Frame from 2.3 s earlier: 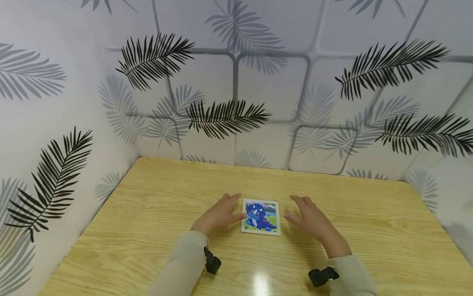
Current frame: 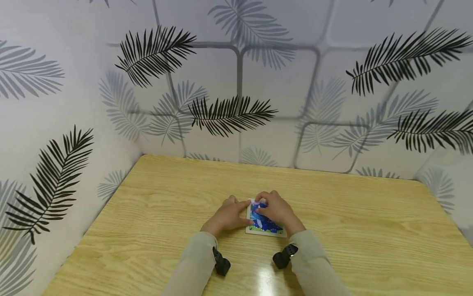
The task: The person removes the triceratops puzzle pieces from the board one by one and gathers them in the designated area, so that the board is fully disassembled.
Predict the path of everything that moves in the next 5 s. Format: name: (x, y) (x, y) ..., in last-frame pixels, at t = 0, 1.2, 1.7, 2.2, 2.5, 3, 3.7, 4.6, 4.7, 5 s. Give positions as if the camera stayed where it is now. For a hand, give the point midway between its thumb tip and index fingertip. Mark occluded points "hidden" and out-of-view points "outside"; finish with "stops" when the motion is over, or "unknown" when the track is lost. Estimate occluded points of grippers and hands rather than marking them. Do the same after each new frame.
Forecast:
pink and blue corner puzzle piece: (256, 206) (258, 204) (281, 201) (299, 206) stops
right hand: (255, 202) (261, 195) (283, 192) (298, 197) (299, 198) (299, 198) (298, 196) (271, 193) (268, 194) (264, 197)

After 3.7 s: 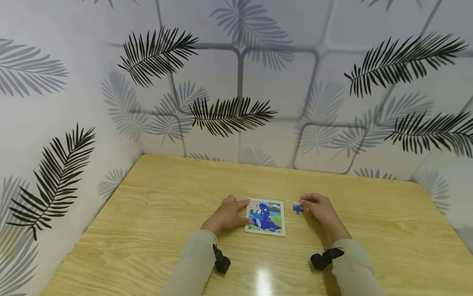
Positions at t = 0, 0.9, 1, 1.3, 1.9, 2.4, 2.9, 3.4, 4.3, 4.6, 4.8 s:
blue and pink edge puzzle piece: (265, 207) (265, 207) (265, 207) (265, 207) (264, 207) (266, 205) (265, 205) (264, 205) (272, 201) (288, 199) (297, 201)
right hand: (297, 196) (270, 193) (267, 194) (263, 196) (259, 203) (259, 202) (263, 198) (263, 198) (273, 191) (287, 189) (295, 190)

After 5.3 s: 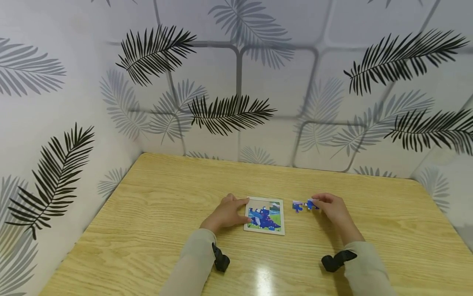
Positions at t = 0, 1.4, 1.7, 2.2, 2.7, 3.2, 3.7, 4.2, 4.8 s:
right hand: (308, 195) (308, 197) (309, 197) (303, 195) (284, 195) (275, 199) (272, 201) stops

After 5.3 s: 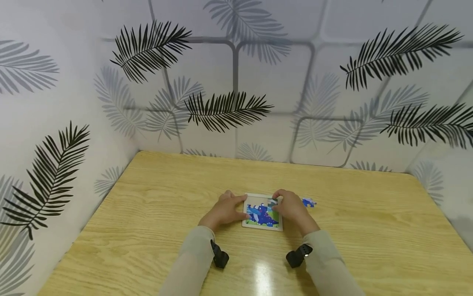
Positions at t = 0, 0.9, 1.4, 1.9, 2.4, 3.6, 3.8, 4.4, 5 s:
mountain corner puzzle piece: (273, 202) (272, 203) (273, 203) (273, 202) (279, 199) (321, 205) stops
right hand: (271, 199) (271, 200) (271, 199) (271, 197) (278, 191) (318, 197) stops

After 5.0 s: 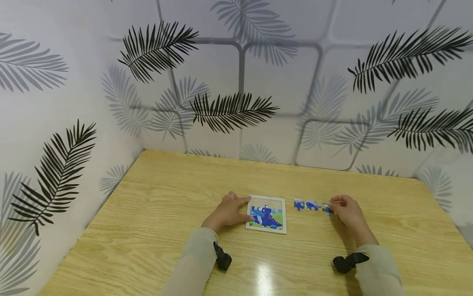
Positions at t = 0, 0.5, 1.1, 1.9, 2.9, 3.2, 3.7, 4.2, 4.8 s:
light blue edge puzzle piece: (256, 212) (256, 212) (256, 212) (256, 212) (256, 211) (256, 211) (256, 211) (260, 210) (278, 209)
right hand: (324, 198) (322, 195) (298, 193) (262, 201) (258, 206) (259, 205) (259, 203) (263, 199) (280, 200)

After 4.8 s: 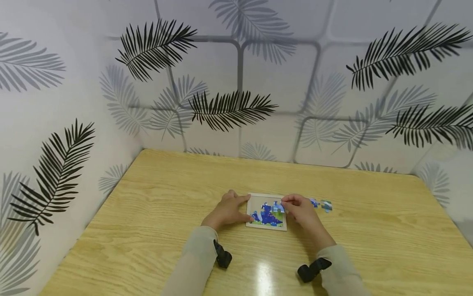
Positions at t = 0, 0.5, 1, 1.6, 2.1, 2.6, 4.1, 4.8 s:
light blue edge puzzle piece: (278, 207) (298, 211) stops
right hand: (279, 197) (298, 201) (299, 202) (299, 203) (291, 199) (277, 198) (264, 203) (264, 202)

